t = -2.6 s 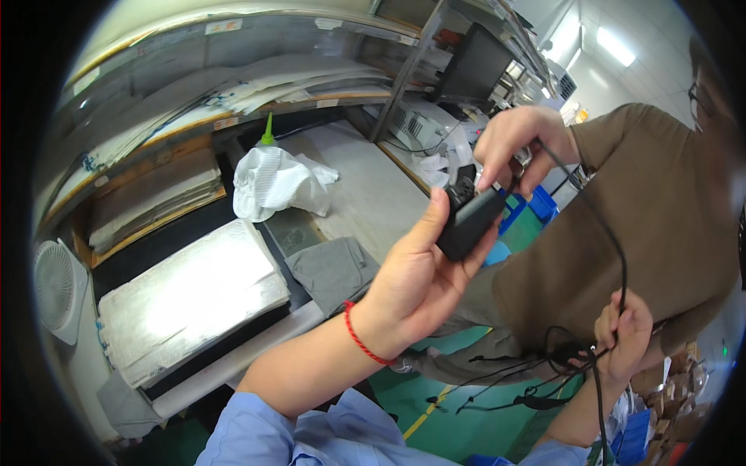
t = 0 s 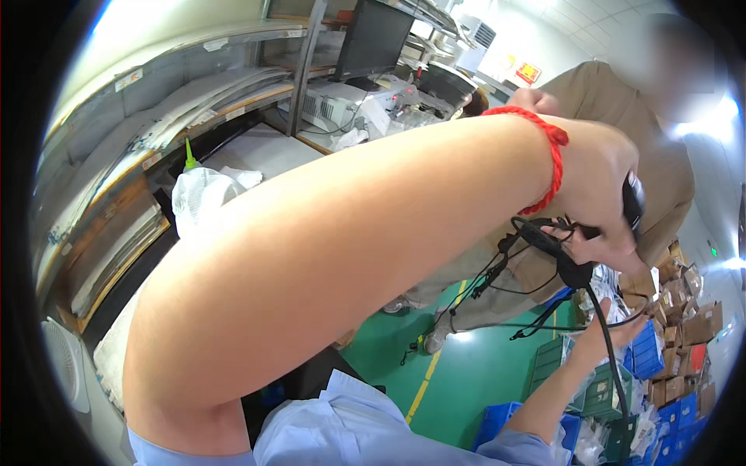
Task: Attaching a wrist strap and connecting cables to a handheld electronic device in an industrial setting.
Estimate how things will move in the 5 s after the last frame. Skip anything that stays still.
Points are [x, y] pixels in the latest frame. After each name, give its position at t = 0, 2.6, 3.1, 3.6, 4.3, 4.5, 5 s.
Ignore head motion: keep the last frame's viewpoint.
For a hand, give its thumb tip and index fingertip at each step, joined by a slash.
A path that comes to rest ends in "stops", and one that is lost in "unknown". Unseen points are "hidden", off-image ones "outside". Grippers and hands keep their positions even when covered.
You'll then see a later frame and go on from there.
black wrist camera with strap and cable: [631, 200] hidden hidden hidden [186, 260] [181, 259] [190, 216]
right hand: [609, 300]/[643, 310] [321, 332]/[321, 316] [322, 320]/[335, 309] [328, 327]/[326, 321] [358, 355]/[346, 371] [340, 334]/[319, 329] [222, 231]/[224, 202]

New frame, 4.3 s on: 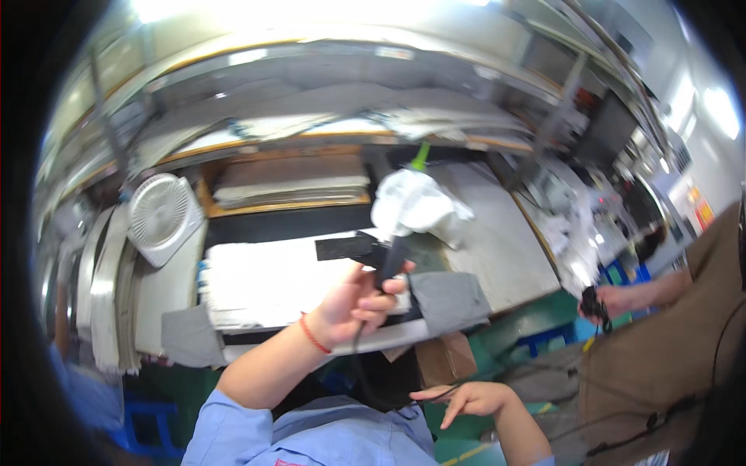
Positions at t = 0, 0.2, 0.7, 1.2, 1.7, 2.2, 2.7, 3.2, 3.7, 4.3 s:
black wrist camera with strap and cable: [379, 253] [374, 248] [418, 225] [408, 234] [394, 240] [394, 248] [371, 295] [365, 291] [346, 240] [416, 255]
left hand: [369, 251]/[410, 266] [373, 246]/[416, 259] [410, 227]/[421, 229] [408, 247]/[410, 229] [404, 258]/[397, 234] [401, 271]/[396, 237] [381, 316]/[383, 270] [380, 323]/[382, 269] [358, 261]/[361, 230] [442, 272]/[432, 268]
right hand: [456, 415]/[438, 422] [454, 389]/[439, 373] [451, 265]/[462, 238] [468, 272]/[468, 263] [445, 283]/[459, 278] [443, 284]/[457, 285] [433, 311]/[430, 288] [413, 324]/[421, 317] [550, 339]/[542, 331] [466, 298]/[451, 285]

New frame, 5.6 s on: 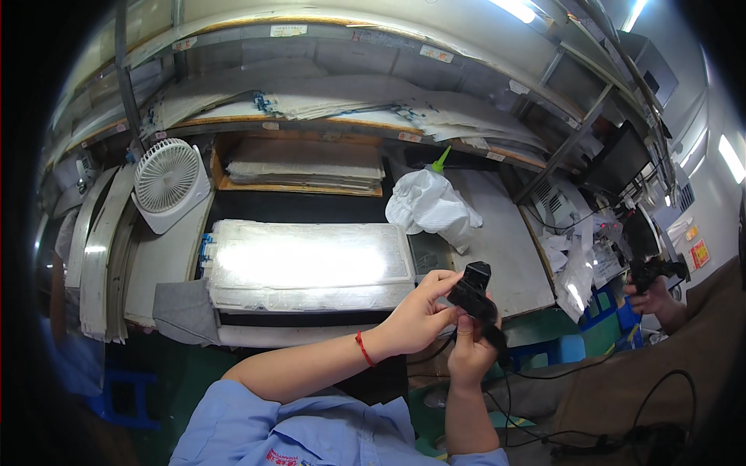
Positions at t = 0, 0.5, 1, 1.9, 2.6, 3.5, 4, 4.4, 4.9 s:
black wrist camera with strap and cable: [472, 292] [468, 297] [478, 330] [482, 366] [471, 327] [437, 376] [439, 376] [434, 367] [442, 373]
left hand: [456, 315]/[467, 270] [460, 316]/[472, 299] [471, 349]/[479, 321] [472, 379]/[465, 375] [457, 368]/[458, 366] [468, 412]/[461, 408] [463, 414]/[469, 412] [455, 399]/[460, 391] [438, 383]/[446, 367]
right hand: [463, 315]/[476, 295] [468, 323]/[470, 312] [439, 292]/[450, 265] [411, 297]/[411, 281] [409, 295]/[407, 278] [418, 319]/[404, 303] [410, 297]/[403, 276] [399, 285]/[394, 267] [379, 290]/[378, 271]

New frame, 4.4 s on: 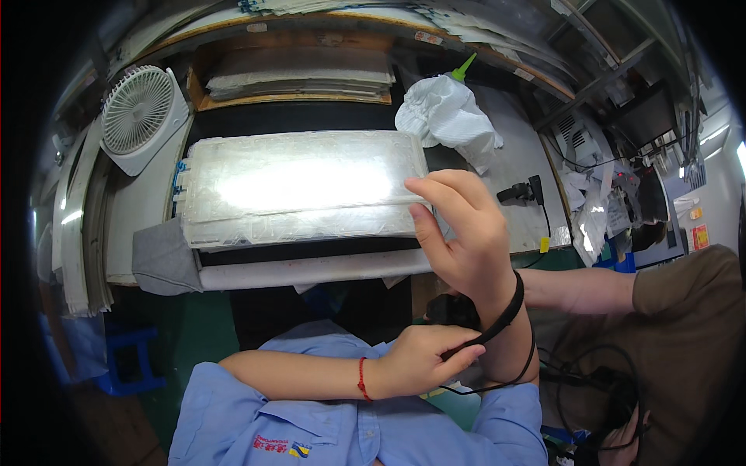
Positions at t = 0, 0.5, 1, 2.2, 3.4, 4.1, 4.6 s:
black wrist camera with strap and cable: [452, 312] [466, 323] [539, 228] [535, 285] [400, 300] [377, 293] [391, 281]
left hand: [476, 353]/[480, 342] [461, 336]/[471, 317] [463, 321]/[466, 303] [530, 292]/[533, 279] [362, 256]/[378, 247] [342, 338]/[350, 326] [352, 344]/[365, 326]
right hand: [419, 209]/[416, 185] [392, 215]/[391, 189] [392, 213]/[391, 186] [501, 341]/[494, 327] [381, 323]/[395, 271] [371, 318]/[382, 280] [385, 305]/[396, 271]

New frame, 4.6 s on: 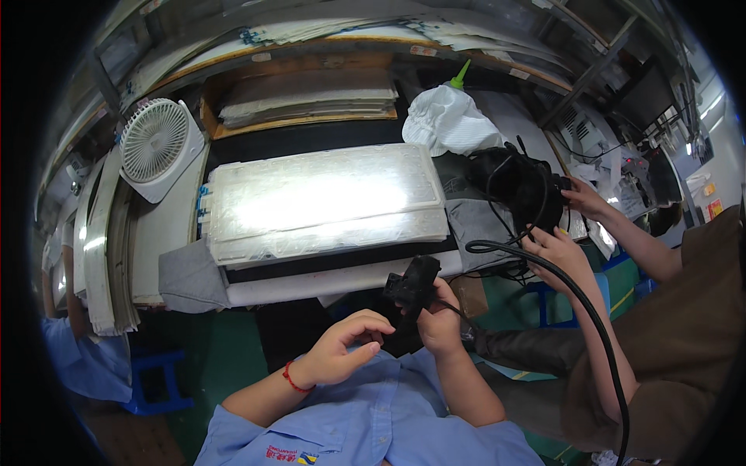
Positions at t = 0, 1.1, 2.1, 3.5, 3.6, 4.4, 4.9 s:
black wrist camera with strap and cable: [413, 285] [421, 289] [502, 292] [495, 288] [495, 288] [469, 321] [473, 330]
left hand: [378, 348]/[389, 330] [407, 315]/[412, 281] [440, 307]/[446, 297] [417, 301]/[425, 300] [421, 302]/[429, 301] [410, 305]/[417, 305] [414, 310]/[421, 309]
right hand: [408, 309]/[417, 277] [448, 317]/[420, 315] [459, 320]/[451, 302] [492, 335]/[486, 330] [474, 335]/[468, 327] [492, 318]/[463, 314] [495, 332]/[467, 341]

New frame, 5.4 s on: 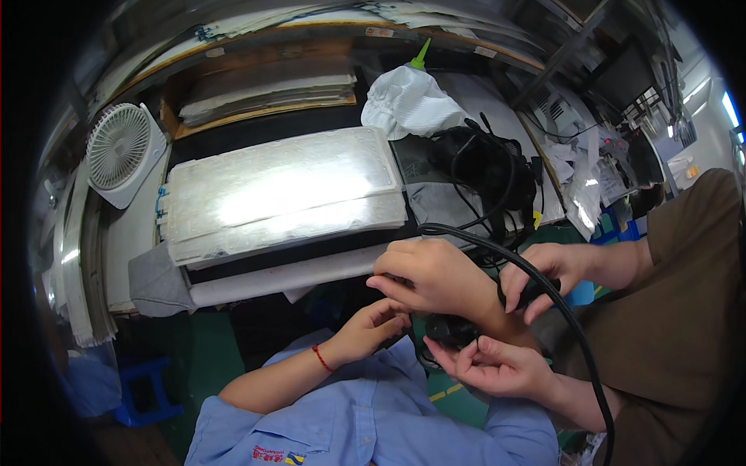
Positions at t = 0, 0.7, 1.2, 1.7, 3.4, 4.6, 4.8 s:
black wrist camera with strap and cable: [450, 331] [457, 327] [449, 330] [449, 323] [450, 313] [448, 309] [449, 307]
right hand: [481, 333]/[451, 340] [485, 339]/[479, 344] [481, 341]/[471, 345] [497, 326]/[482, 330] [485, 319]/[481, 320] [395, 273]/[394, 265] [373, 264]/[375, 256]

